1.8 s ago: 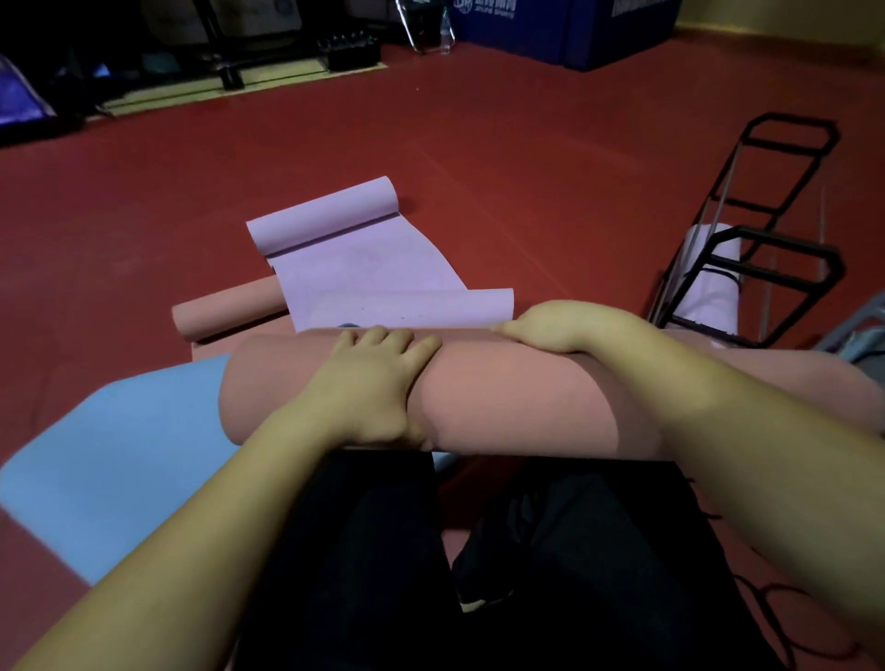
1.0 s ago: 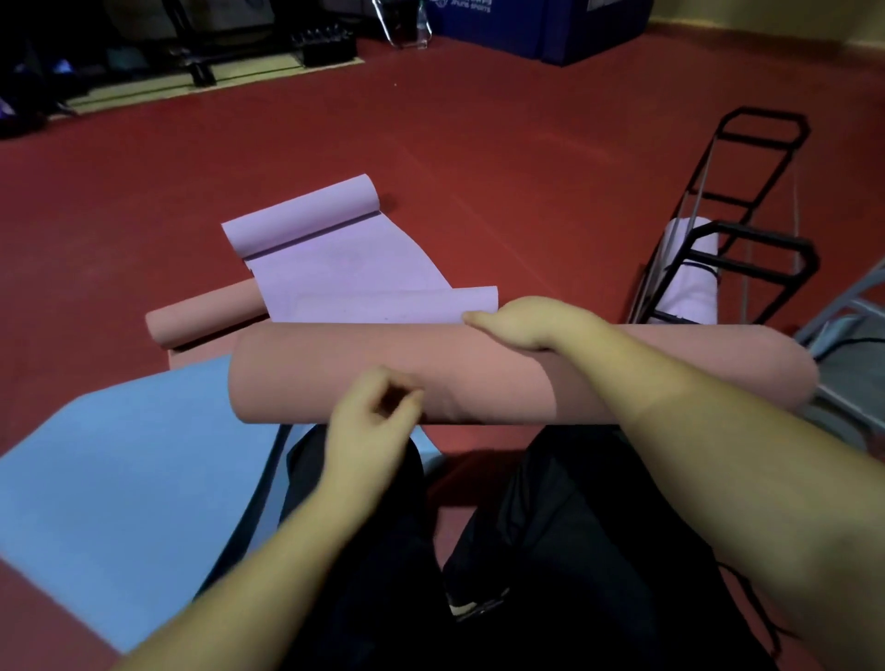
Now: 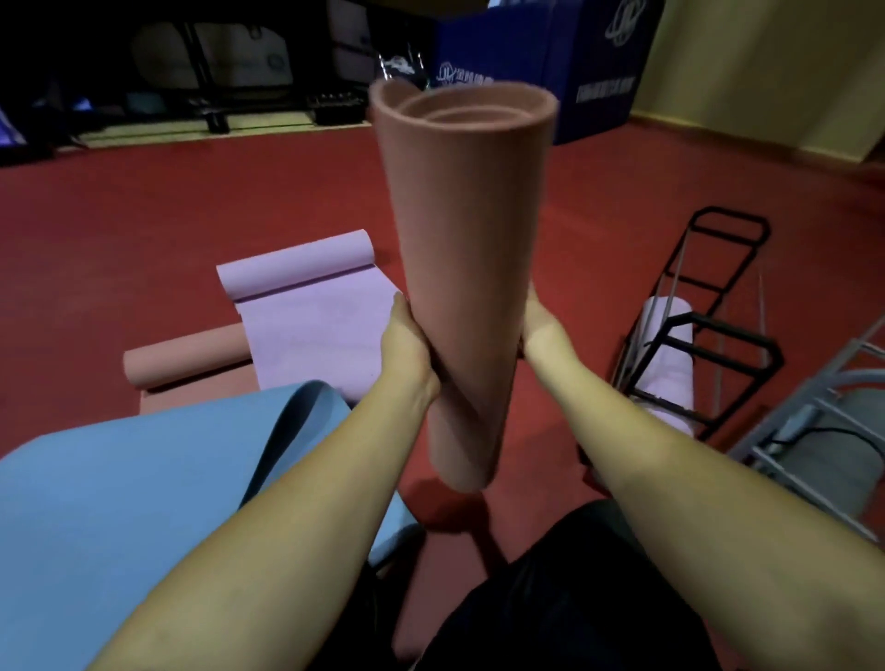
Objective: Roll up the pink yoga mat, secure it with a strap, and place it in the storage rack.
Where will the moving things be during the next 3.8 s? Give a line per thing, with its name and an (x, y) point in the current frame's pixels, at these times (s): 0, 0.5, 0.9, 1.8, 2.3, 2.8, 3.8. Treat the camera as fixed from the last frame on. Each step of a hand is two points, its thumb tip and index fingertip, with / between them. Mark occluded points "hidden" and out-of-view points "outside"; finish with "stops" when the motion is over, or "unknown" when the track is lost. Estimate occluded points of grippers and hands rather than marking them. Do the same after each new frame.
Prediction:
pink yoga mat: (466, 297) (488, 425) (494, 440) (521, 468) (507, 459) (515, 440) (512, 438)
left hand: (415, 291)/(441, 297) (451, 408)/(464, 412) (455, 397)/(463, 409) (514, 369)/(524, 381) (490, 348)/(516, 367) (493, 337)/(510, 347) (497, 351)/(509, 356)
right hand: (508, 286)/(495, 311) (535, 378)/(509, 408) (541, 384)/(524, 389) (577, 384)/(555, 382) (563, 375)/(539, 374) (575, 342)/(552, 344) (537, 367)/(534, 362)

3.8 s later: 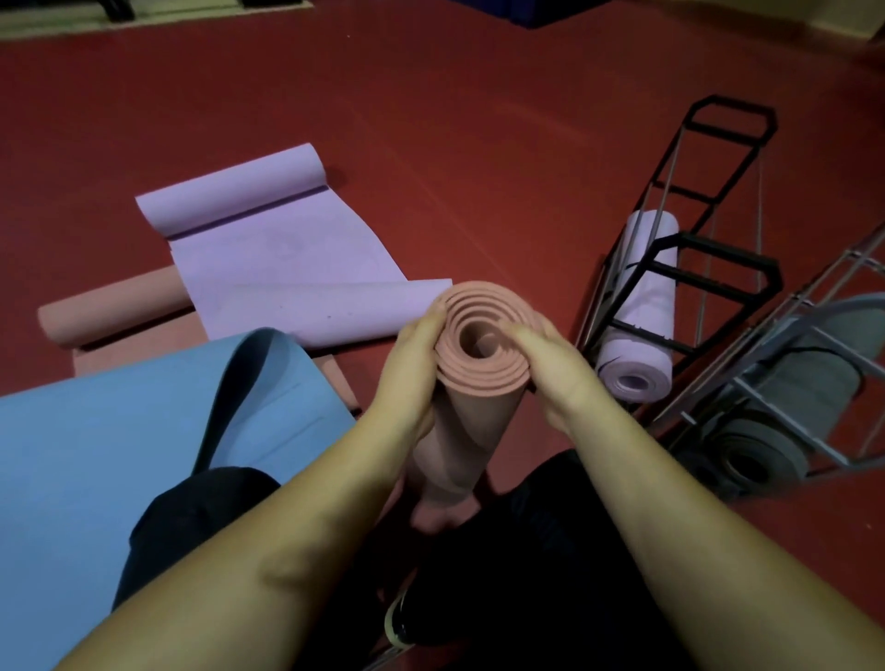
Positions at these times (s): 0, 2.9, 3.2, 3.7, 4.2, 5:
pink yoga mat: (470, 408) (666, 457) (627, 413) (495, 397) (468, 404) (464, 391)
black elastic strap: hidden (666, 548) (658, 488) (544, 261) (473, 290) (494, 327)
left hand: (447, 304)/(465, 307) (731, 433)/(726, 412) (680, 387)/(680, 353) (514, 330)/(507, 285) (472, 324)/(472, 282) (452, 297)/(463, 259)
right hand: (499, 321)/(496, 312) (658, 548)/(657, 555) (669, 448)/(669, 445) (577, 276)/(572, 273) (493, 287)/(487, 287) (559, 330)/(558, 320)

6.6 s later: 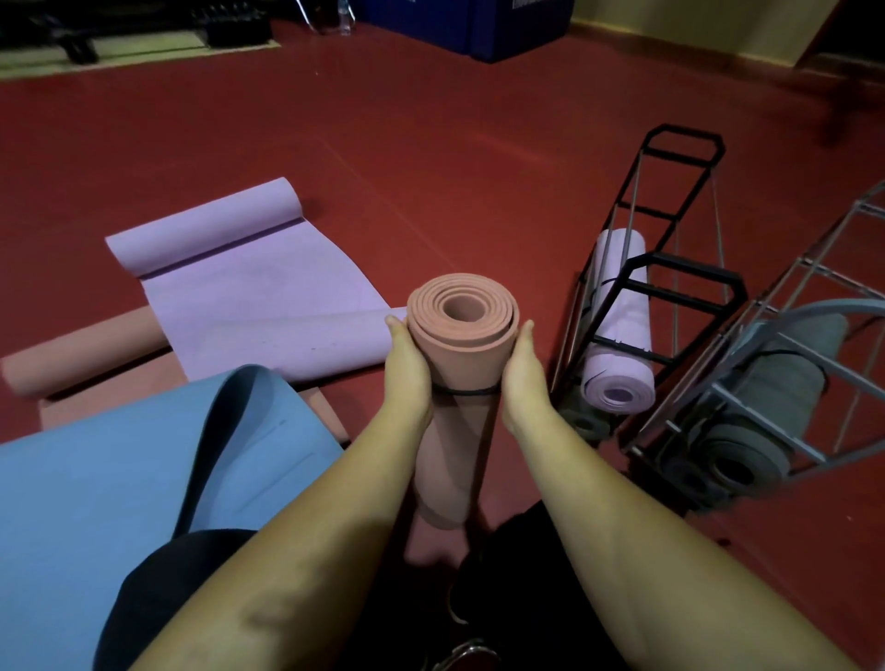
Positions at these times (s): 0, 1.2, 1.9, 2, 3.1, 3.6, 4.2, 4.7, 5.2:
pink yoga mat: (458, 408) (454, 362) (444, 356) (451, 356) (554, 387) (583, 415) (612, 442) (647, 441) (717, 427)
black elastic strap: (465, 392) (454, 407) (446, 419) (449, 424) (555, 384) (609, 409) (665, 434) (707, 423) (791, 390)
left hand: (394, 315)/(432, 315) (413, 330)/(432, 344) (411, 353)/(425, 364) (416, 363)/(429, 372) (549, 311)/(527, 338) unknown
right hand: (524, 321)/(495, 339) (504, 350)/(488, 350) (493, 360)/(474, 370) (490, 356)/(470, 378) (573, 404)/(527, 403) unknown

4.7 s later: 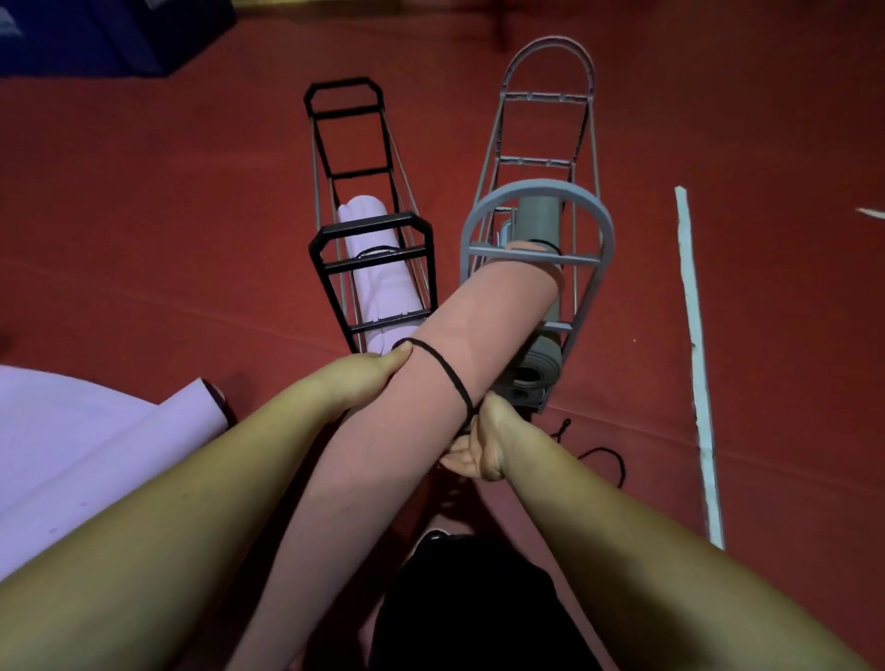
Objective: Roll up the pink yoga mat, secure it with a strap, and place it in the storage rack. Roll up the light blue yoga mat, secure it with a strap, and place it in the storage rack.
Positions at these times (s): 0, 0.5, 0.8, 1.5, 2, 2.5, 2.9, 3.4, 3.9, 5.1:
pink yoga mat: (408, 422) (466, 355) (498, 328) (513, 332) (537, 270) (527, 267) (530, 261) (532, 228) (523, 234) (377, 287)
black elastic strap: (448, 369) (499, 292) (507, 269) (514, 271) (544, 207) (534, 209) (536, 198) (533, 173) hidden (346, 225)
left hand: (413, 343)/(401, 371) (448, 357)/(439, 355) (497, 373)/(465, 347) (516, 379)/(483, 378) (518, 293)/(495, 294) (507, 369)/(477, 335) (499, 355)/(492, 321) (505, 330)/(493, 295) (507, 321)/(483, 301) (44, 469)/(44, 480)
right hand: (462, 395)/(435, 424) (549, 336)/(505, 350) (546, 310)/(523, 321) (527, 405)/(546, 387) (555, 288)/(562, 306) (514, 369)/(546, 340) (530, 369)/(542, 331) (539, 344)/(556, 308) (524, 320)/(558, 308) (112, 459)/(136, 464)

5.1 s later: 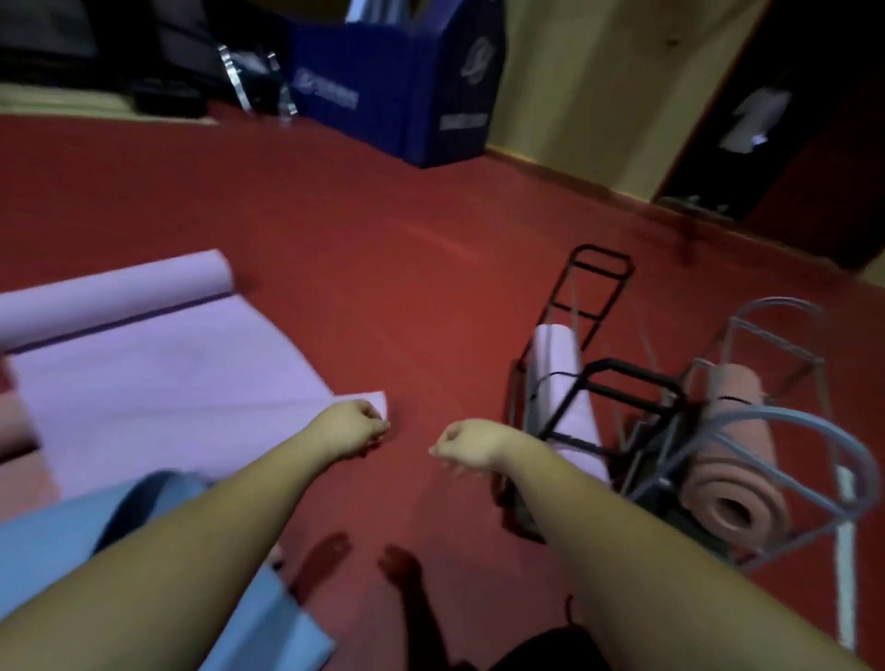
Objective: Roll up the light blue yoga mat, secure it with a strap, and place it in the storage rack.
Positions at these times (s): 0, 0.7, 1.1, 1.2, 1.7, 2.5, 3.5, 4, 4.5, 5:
light blue yoga mat: (83, 540) (83, 540) outside outside outside (15, 487) (36, 623) outside outside outside
left hand: (387, 429)/(382, 436) (110, 590)/(100, 605) outside outside outside (73, 369)/(47, 360) outside outside outside outside
right hand: (434, 449)/(441, 462) (223, 560)/(233, 563) (153, 582)/(144, 577) (131, 578)/(112, 563) (82, 591)/(42, 591) (142, 431)/(156, 408) outside (129, 649)/(146, 643) (37, 661)/(94, 571) outside/(164, 591)

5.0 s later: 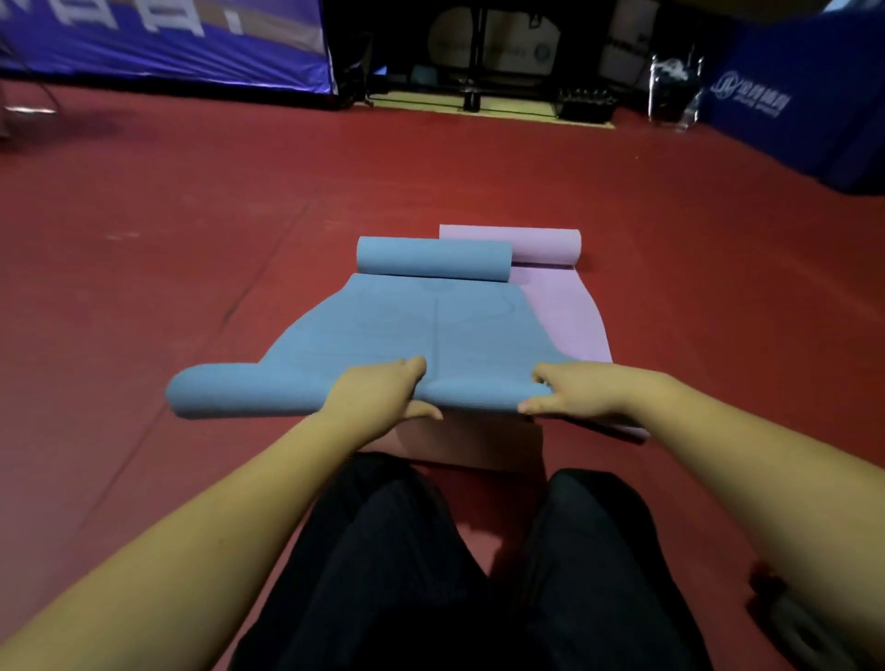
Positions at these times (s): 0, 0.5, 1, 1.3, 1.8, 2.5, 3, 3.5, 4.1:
light blue yoga mat: (434, 332) (438, 359) (442, 369) (443, 371) (439, 373) (441, 380) (442, 377) (450, 375) (449, 372)
left hand: (443, 408)/(408, 379) (448, 451)/(420, 462) (447, 452)/(419, 472) (394, 464)/(364, 490) (389, 451)/(367, 469) (386, 460)/(367, 483) (389, 444)/(369, 467) (393, 436)/(370, 469) (390, 437)/(369, 466)
right hand: (518, 406)/(538, 388) (523, 457)/(545, 470) (517, 471)/(550, 482) (514, 456)/(528, 467) (513, 459)/(534, 464) (518, 470)/(541, 481) (513, 451)/(558, 468) (530, 456)/(552, 471) (527, 439)/(544, 457)

